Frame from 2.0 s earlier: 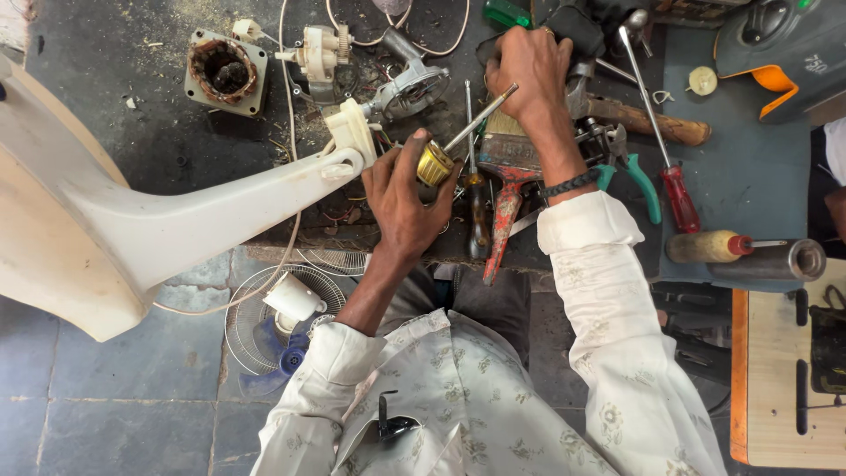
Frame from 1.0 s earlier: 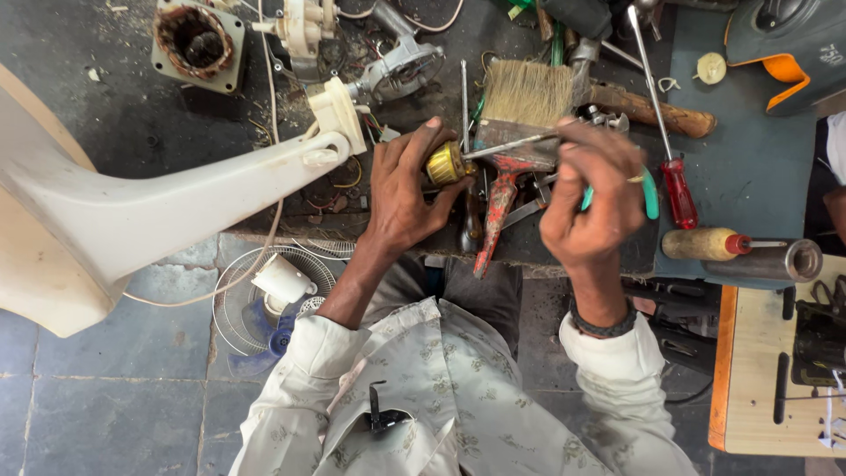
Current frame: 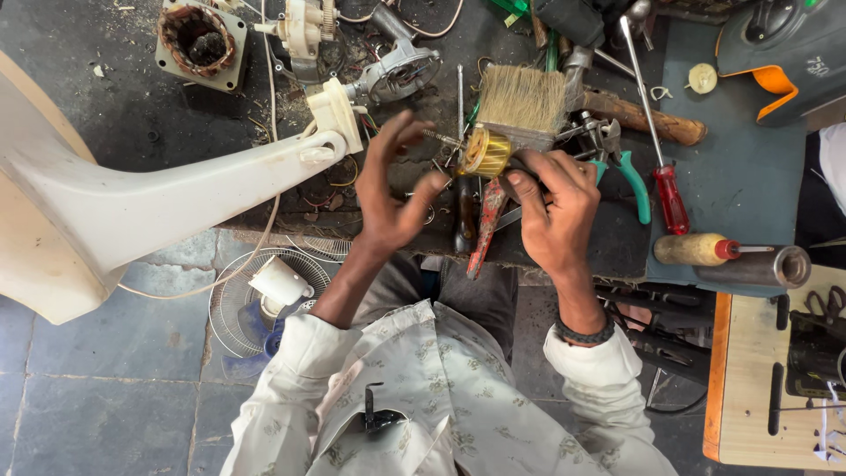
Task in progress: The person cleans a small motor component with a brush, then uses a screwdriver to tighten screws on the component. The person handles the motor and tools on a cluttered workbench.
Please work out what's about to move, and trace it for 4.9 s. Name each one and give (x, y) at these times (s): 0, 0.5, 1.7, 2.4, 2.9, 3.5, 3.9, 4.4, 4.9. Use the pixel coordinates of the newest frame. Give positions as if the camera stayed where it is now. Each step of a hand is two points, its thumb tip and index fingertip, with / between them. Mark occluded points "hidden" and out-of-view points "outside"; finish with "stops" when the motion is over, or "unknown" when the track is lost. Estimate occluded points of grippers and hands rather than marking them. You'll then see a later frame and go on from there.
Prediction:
yellow motor rotor with steel shaft: (485, 152) (470, 143) (466, 127) (467, 122) (471, 124) (467, 120) (472, 121) (472, 116) (481, 111)
dark piece of sandpaper: (517, 172) (501, 175) (483, 182) (499, 172) (486, 193) (482, 168) (480, 174) (483, 167) (494, 163)
left hand: (450, 177)/(408, 113) (443, 135)/(451, 123) (473, 132)/(474, 95) (483, 130)/(476, 88) (490, 137)/(480, 89) (483, 129)/(477, 89) (487, 134)/(482, 91) (491, 125)/(484, 86) (506, 123)/(495, 78)
right hand: (505, 170)/(516, 157) (490, 165)/(502, 149) (487, 158)/(486, 156) (491, 152)/(486, 150) (511, 143)/(481, 152) (491, 154)/(494, 150) (491, 159)/(495, 157) (495, 157)/(504, 148) (501, 155)/(514, 142)

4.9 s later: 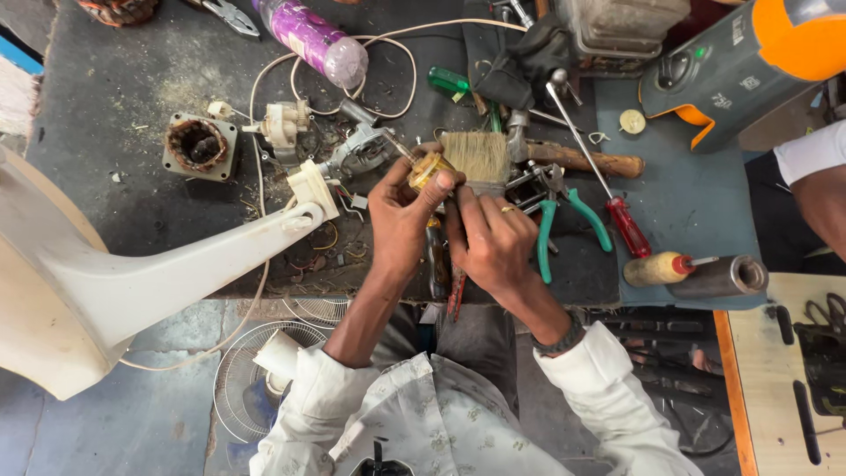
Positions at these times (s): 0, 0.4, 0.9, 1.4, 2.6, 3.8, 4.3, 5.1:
dark piece of sandpaper: (451, 214) (463, 217) (464, 218) (467, 218) (457, 216) (460, 220) (468, 238) (461, 227)
left hand: (449, 180)/(438, 149) (450, 178)/(440, 149) (452, 178)/(443, 147) (450, 175)/(444, 141) (448, 184)/(451, 142) (428, 177)/(448, 139) stops
right hand: (454, 207)/(464, 194) (456, 201)/(462, 213) (458, 195)/(457, 209) (460, 198)/(461, 200) (458, 197)/(467, 184) (461, 205)/(460, 194) (470, 209)/(460, 222) (461, 198)/(452, 206)

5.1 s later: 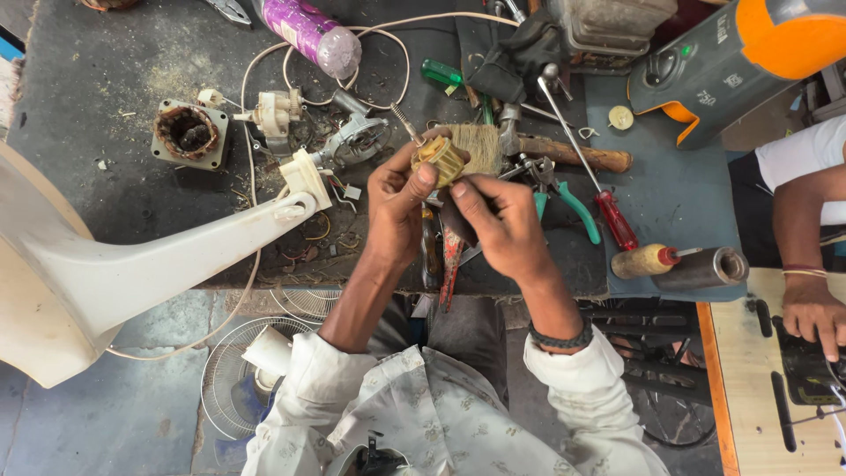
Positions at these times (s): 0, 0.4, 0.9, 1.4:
dark piece of sandpaper: (457, 219) (458, 222) (475, 225) (458, 221)
left hand: (426, 169)/(443, 134) (419, 166)/(435, 129) (409, 181)/(448, 140) (406, 178)/(444, 135)

